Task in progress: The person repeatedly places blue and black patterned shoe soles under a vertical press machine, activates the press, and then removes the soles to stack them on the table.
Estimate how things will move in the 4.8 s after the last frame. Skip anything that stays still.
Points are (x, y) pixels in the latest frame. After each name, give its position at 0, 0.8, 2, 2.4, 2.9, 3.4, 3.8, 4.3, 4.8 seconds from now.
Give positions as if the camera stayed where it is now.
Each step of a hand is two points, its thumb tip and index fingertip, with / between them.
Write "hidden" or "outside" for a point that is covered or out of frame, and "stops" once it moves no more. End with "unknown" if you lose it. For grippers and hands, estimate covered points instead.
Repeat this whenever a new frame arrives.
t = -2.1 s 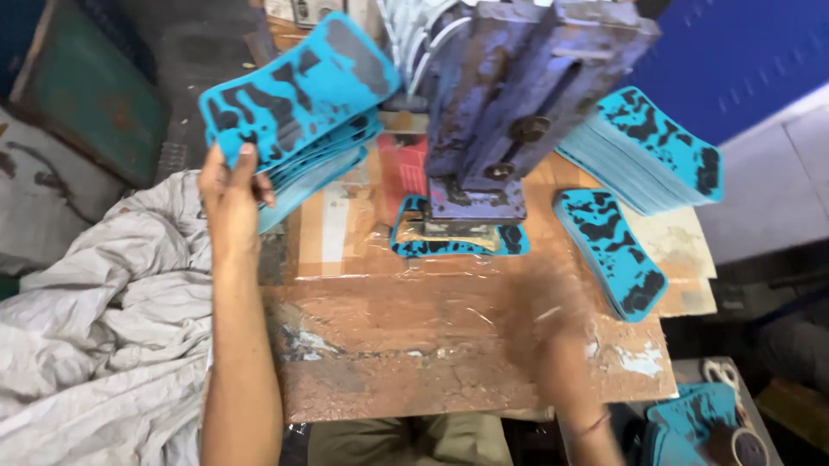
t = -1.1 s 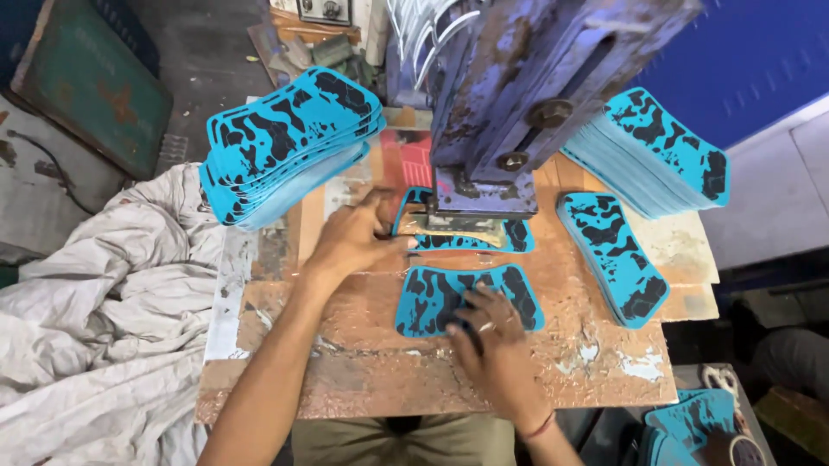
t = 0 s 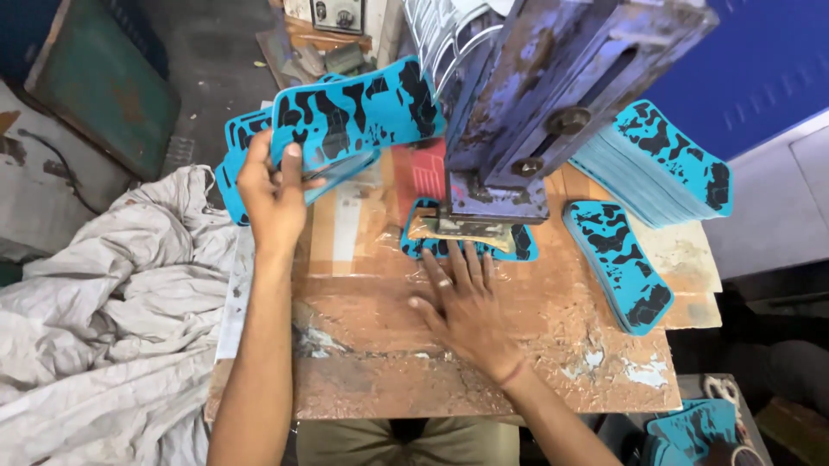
blue and black patterned sole: (356, 114) (322, 103) (307, 132) (307, 132) (307, 132) hidden hidden hidden hidden
blue and black patterned sole: (469, 242) (468, 240) (471, 245) (432, 217) (366, 130) (325, 105) (325, 108) (311, 122) (300, 132)
blue and black patterned sole: (620, 263) (608, 245) (473, 325) (477, 293) (472, 243) stops
blue and black patterned sole: hidden hidden (617, 270) (617, 270) (617, 270) (617, 270) (617, 270) (616, 255) (495, 325)
left hand: (295, 145)/(296, 129) (266, 139)/(264, 126) (421, 248)/(418, 225) (403, 234)/(413, 204) (314, 151)/(318, 131) (261, 143)/(261, 129) (261, 145)/(262, 128) (262, 151)/(209, 118) (404, 243)/(386, 231)
right hand: (414, 302)/(428, 251) (592, 270)/(629, 245) (413, 406)/(431, 345) (420, 375)/(434, 312) (411, 296)/(429, 242) (432, 358)/(440, 305) (453, 368)/(462, 322) (611, 272)/(625, 259) (469, 347)/(484, 332)

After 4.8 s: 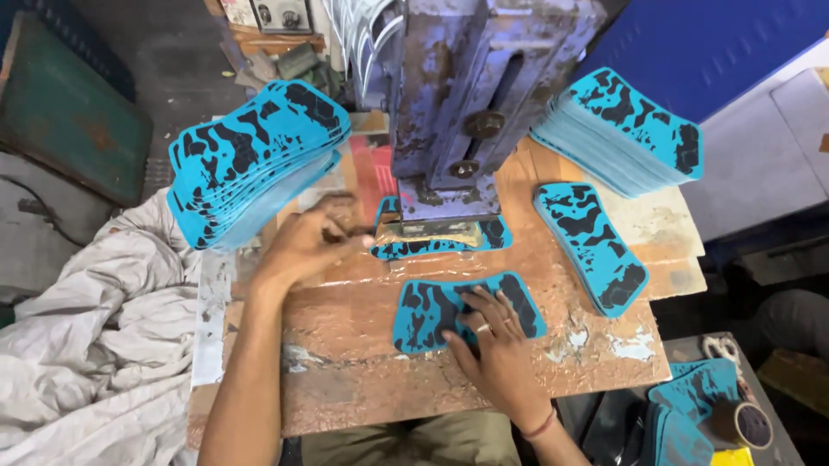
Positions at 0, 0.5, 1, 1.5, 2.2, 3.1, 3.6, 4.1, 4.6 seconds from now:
blue and black patterned sole: (442, 241) (440, 237) (313, 134) (273, 112) (256, 127) (252, 144) (252, 144) (252, 144) hidden
blue and black patterned sole: (468, 312) (457, 323) (439, 237) (440, 239) (440, 239) (440, 239) (445, 239) (324, 152) (244, 117)
blue and black patterned sole: (593, 246) (593, 246) (593, 246) (593, 246) (579, 231) (454, 316) (455, 321) (441, 263) (429, 239)
left hand: (368, 241)/(348, 231) (387, 252)/(384, 228) (262, 165)/(267, 161) (197, 160)/(210, 150) (188, 154)/(168, 141) (399, 250)/(388, 220) (398, 246)/(398, 231) (293, 182)/(297, 177) (208, 163)/(220, 160)
right hand: (448, 337)/(462, 320) (399, 418)/(414, 351) (375, 302)/(389, 242) (418, 367)/(421, 317) (570, 256)/(594, 235) (425, 363)/(436, 318) (405, 418)/(415, 352) (396, 350)/(404, 287) (376, 299)/(386, 246)

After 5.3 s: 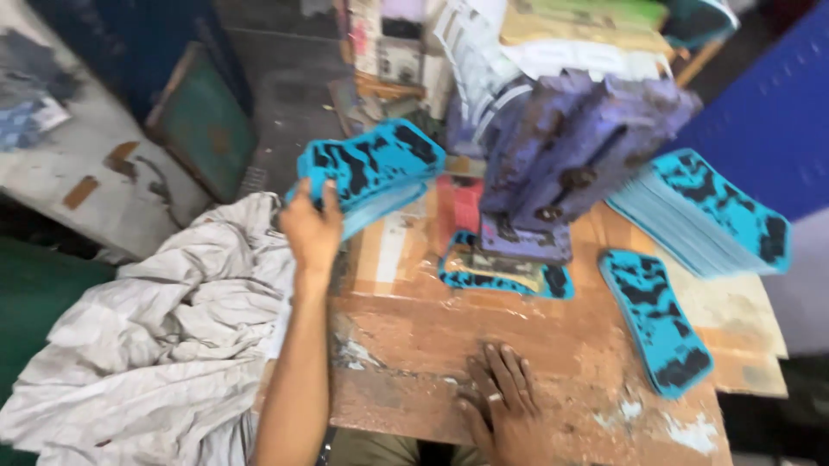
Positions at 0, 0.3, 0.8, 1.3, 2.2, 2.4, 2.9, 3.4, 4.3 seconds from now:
blue and black patterned sole: (505, 278) (505, 278) (505, 278) (505, 278) (429, 205) (396, 166) (383, 141) (373, 146) (368, 166)
blue and black patterned sole: (657, 320) (657, 320) (644, 285) (516, 346) (502, 299) (498, 283) stops
blue and black patterned sole: hidden hidden hidden (645, 324) (645, 324) (645, 324) (645, 324) (642, 311) (509, 348)
left hand: (329, 183)/(316, 180) (323, 169)/(283, 152) (327, 164)/(314, 158) (435, 265)/(411, 252) (390, 220)/(393, 214) (352, 194)/(356, 184) (328, 180)/(330, 175) (324, 181)/(327, 180) (448, 292)/(434, 240)
right hand: (463, 404)/(473, 362) (576, 322)/(604, 293) (644, 323)/(649, 315) (488, 369)/(501, 362) (441, 359)/(460, 303) (431, 332)/(451, 281) (456, 402)/(466, 353) (610, 335)/(653, 314) (494, 372)/(506, 358)

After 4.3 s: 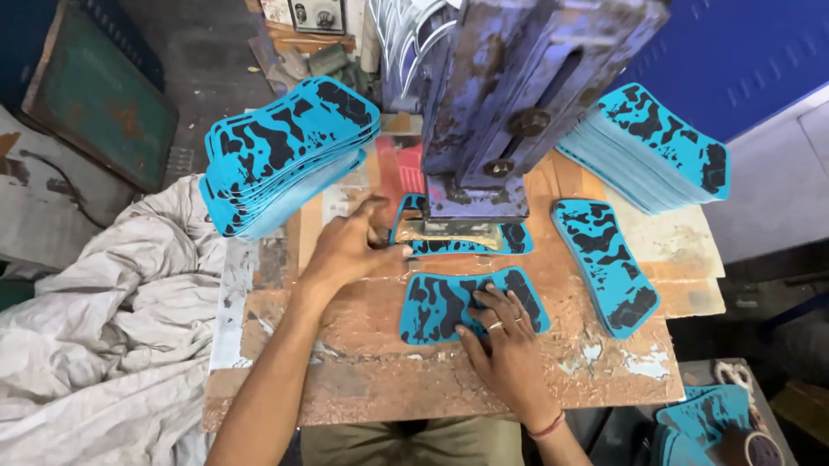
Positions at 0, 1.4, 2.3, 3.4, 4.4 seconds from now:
blue and black patterned sole: (461, 241) (304, 110) (286, 131) (286, 131) hidden
blue and black patterned sole: (471, 306) (454, 244) (454, 244) (367, 161) (301, 98)
blue and black patterned sole: (606, 264) (606, 264) (580, 255) (460, 249) (458, 239)
left hand: (406, 257)/(384, 204) (237, 155)/(249, 155) (311, 171)/(297, 152) (324, 180)/(331, 174) (236, 151)/(248, 150)
right hand: (460, 330)/(471, 314) (434, 366)/(438, 317) (579, 293)/(582, 274) (403, 318)/(420, 255) (447, 363)/(449, 319)

